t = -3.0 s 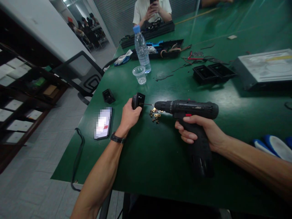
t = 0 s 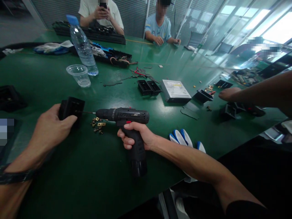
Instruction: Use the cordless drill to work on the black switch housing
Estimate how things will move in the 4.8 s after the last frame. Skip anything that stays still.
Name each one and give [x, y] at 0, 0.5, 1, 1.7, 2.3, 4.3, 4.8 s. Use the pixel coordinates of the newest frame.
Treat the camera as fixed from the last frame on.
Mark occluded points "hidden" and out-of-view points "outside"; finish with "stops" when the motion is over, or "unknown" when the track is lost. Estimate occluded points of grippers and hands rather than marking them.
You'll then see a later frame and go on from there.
black switch housing: [72, 109] [72, 110] [72, 109] [74, 108] [68, 108] [68, 118] [68, 118]

